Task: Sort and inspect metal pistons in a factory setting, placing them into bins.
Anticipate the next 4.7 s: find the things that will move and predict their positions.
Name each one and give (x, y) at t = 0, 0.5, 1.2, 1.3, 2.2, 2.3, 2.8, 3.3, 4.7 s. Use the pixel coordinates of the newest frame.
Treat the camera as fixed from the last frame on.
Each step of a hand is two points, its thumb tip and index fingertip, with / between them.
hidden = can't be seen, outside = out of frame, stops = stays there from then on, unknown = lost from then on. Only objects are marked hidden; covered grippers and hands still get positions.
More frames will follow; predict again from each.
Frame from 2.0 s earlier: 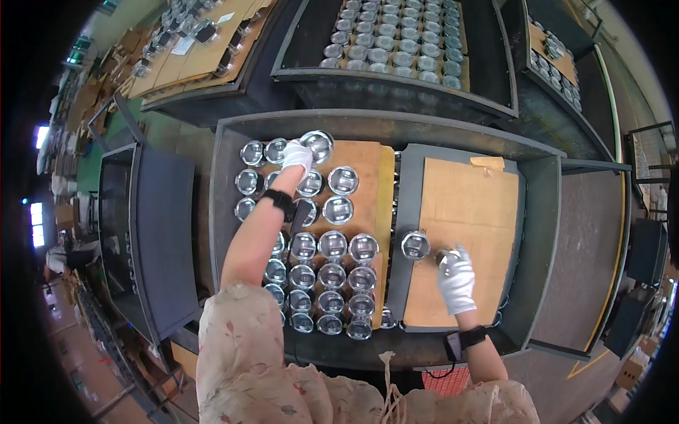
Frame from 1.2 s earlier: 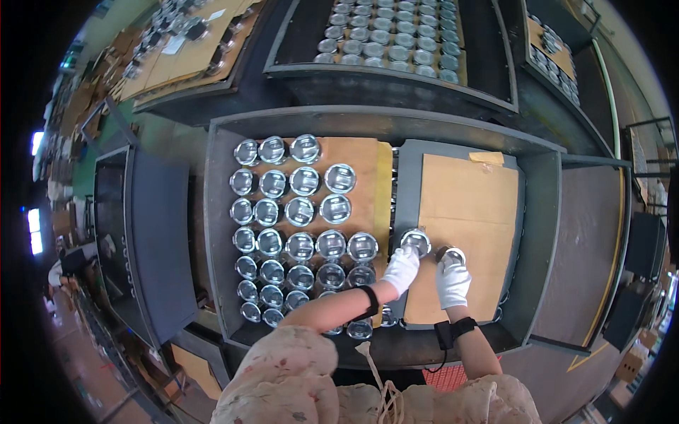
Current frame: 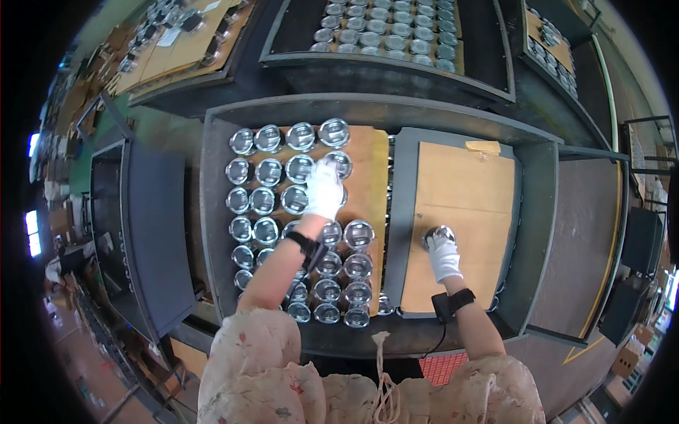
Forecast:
silver metal piston: (439, 238) (370, 182) (364, 193) (357, 194) (350, 212) stops
left hand: (337, 172)/(336, 167) (338, 185)/(339, 182) (338, 182)/(330, 176) (331, 186)/(329, 177) (315, 369)/(310, 361) (315, 374)/(312, 369) (373, 407)/(374, 408) (368, 405)/(368, 402) (408, 398)/(412, 394)
right hand: (428, 238)/(435, 232) (361, 187)/(364, 185) (354, 196)/(359, 200) (347, 201)/(354, 202) (386, 303)/(395, 291) (386, 284)/(392, 266) (358, 221)/(346, 203) (364, 203)/(364, 198) (328, 416)/(316, 410)

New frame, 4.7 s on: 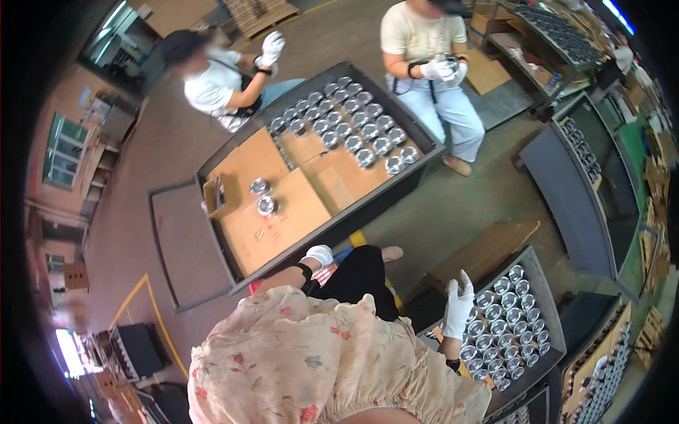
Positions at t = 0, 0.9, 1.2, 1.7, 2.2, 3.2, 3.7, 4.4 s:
silver metal piston: (267, 206) (267, 207) (271, 214) (261, 185) (333, 199) (477, 383) (470, 373) (486, 388)
silver metal piston: (260, 187) (260, 187) (260, 187) (260, 187) (260, 187) (464, 322) (461, 334) (457, 377)
left hand: (330, 257)/(326, 259) (267, 212)/(270, 206) (274, 218)/(273, 216) (271, 190)/(271, 193) (337, 182)/(336, 176) (465, 347)/(469, 340) (458, 351)/(459, 344) (449, 381)/(456, 383)
right hand: (453, 283)/(461, 273) (422, 274)/(429, 260) (411, 258)/(418, 247) (409, 259)/(416, 248) (401, 295)/(410, 290) (475, 382)/(472, 377) (467, 367)/(463, 366) (456, 381)/(455, 375)

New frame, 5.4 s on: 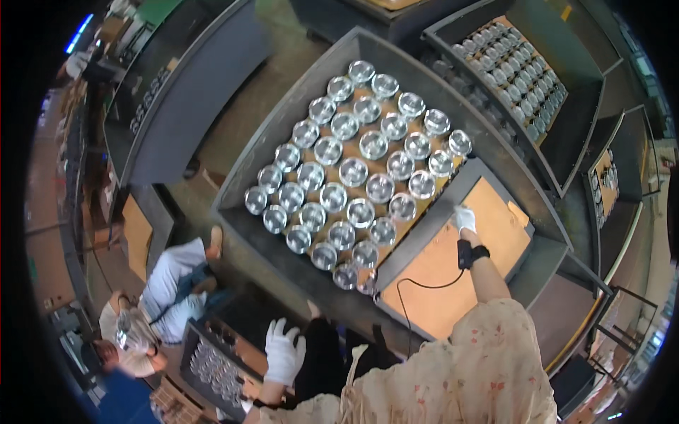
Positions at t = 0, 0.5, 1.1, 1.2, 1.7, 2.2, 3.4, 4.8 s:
left hand: (301, 340)/(296, 331) (279, 349)/(279, 346) (271, 366)/(271, 365) (276, 367)/(276, 366) (291, 384)/(293, 382) (344, 400)/(349, 399) (340, 418)/(349, 420) outside
right hand: (453, 209)/(452, 210) (385, 325)/(392, 313) (389, 293)/(389, 285) (378, 285)/(378, 276) (387, 235)/(387, 230) (316, 308)/(313, 300) (258, 378)/(254, 380) (278, 411)/(284, 404)

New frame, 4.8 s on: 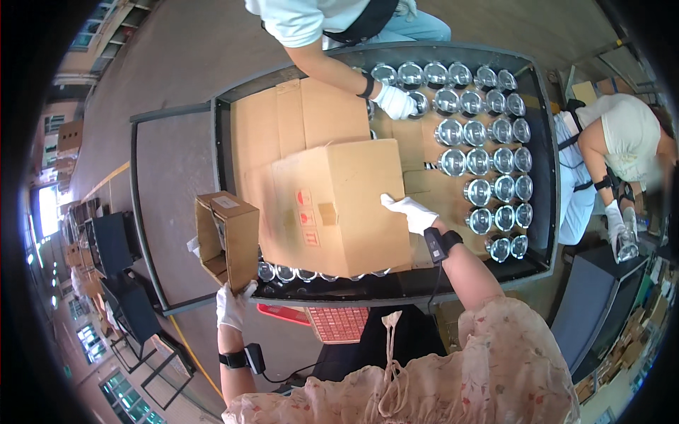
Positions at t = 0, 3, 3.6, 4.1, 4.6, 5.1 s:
small open cardboard box of tools: (227, 240) (281, 236) stops
cardboard sheet with red print: (337, 209) (503, 394) (482, 345) (474, 337) (481, 338) (481, 338)
plain cardboard sheet: (300, 120) (534, 422) (531, 344) (524, 336) stops
left hand: (231, 279)/(242, 275) (448, 299)/(446, 287) (406, 295)/(396, 287) (420, 280)/(407, 270) (412, 317)/(403, 309) (365, 286)/(358, 276)
right hand: (380, 203)/(375, 205) outside (490, 365)/(494, 364) (473, 350)/(476, 350) (446, 365)/(450, 363) (442, 369)/(444, 366)

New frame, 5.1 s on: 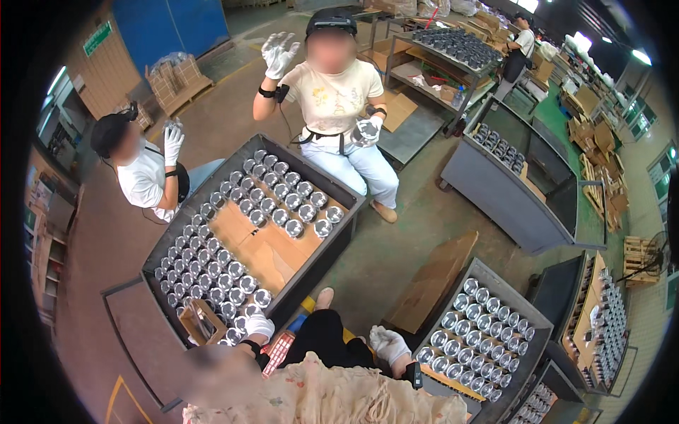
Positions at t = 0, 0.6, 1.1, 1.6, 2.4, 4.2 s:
left hand: (267, 321)/(262, 320) (256, 319)/(250, 318) (250, 324)/(245, 316) (255, 308)/(253, 306) (255, 306)/(253, 297) (265, 292)/(267, 294)
right hand: (383, 331)/(381, 328) (346, 330)/(344, 331) (336, 327)/(331, 325) (343, 313)/(343, 307) (313, 328)/(313, 317) (346, 318)/(344, 307)

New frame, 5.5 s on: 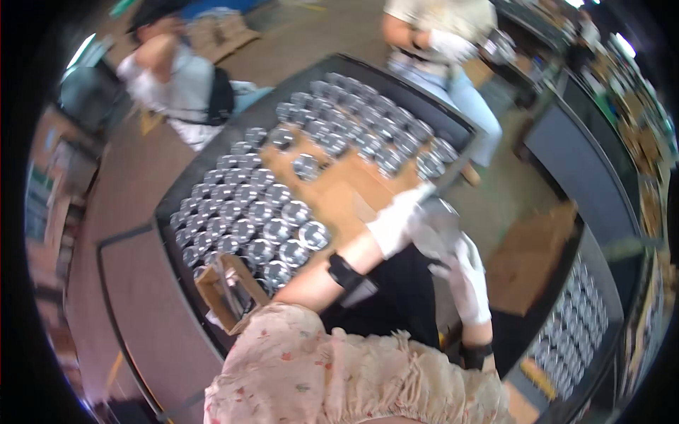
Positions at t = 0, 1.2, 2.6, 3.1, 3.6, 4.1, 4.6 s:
silver metal piston: (435, 227) (442, 262) (424, 226) (435, 221) (422, 245) (340, 185) (327, 182)
left hand: (432, 191)/(445, 201) (420, 248)/(427, 237) (397, 210)/(399, 201) (411, 221)/(406, 199) (432, 271)/(396, 201) (352, 192)/(329, 169) (336, 186)/(322, 175)
right hand: (464, 253)/(458, 233) (474, 259)/(438, 244) (445, 237)/(428, 217) (422, 244)/(453, 211) (465, 214)/(440, 201) (374, 258)/(377, 239) (376, 257)/(377, 241)

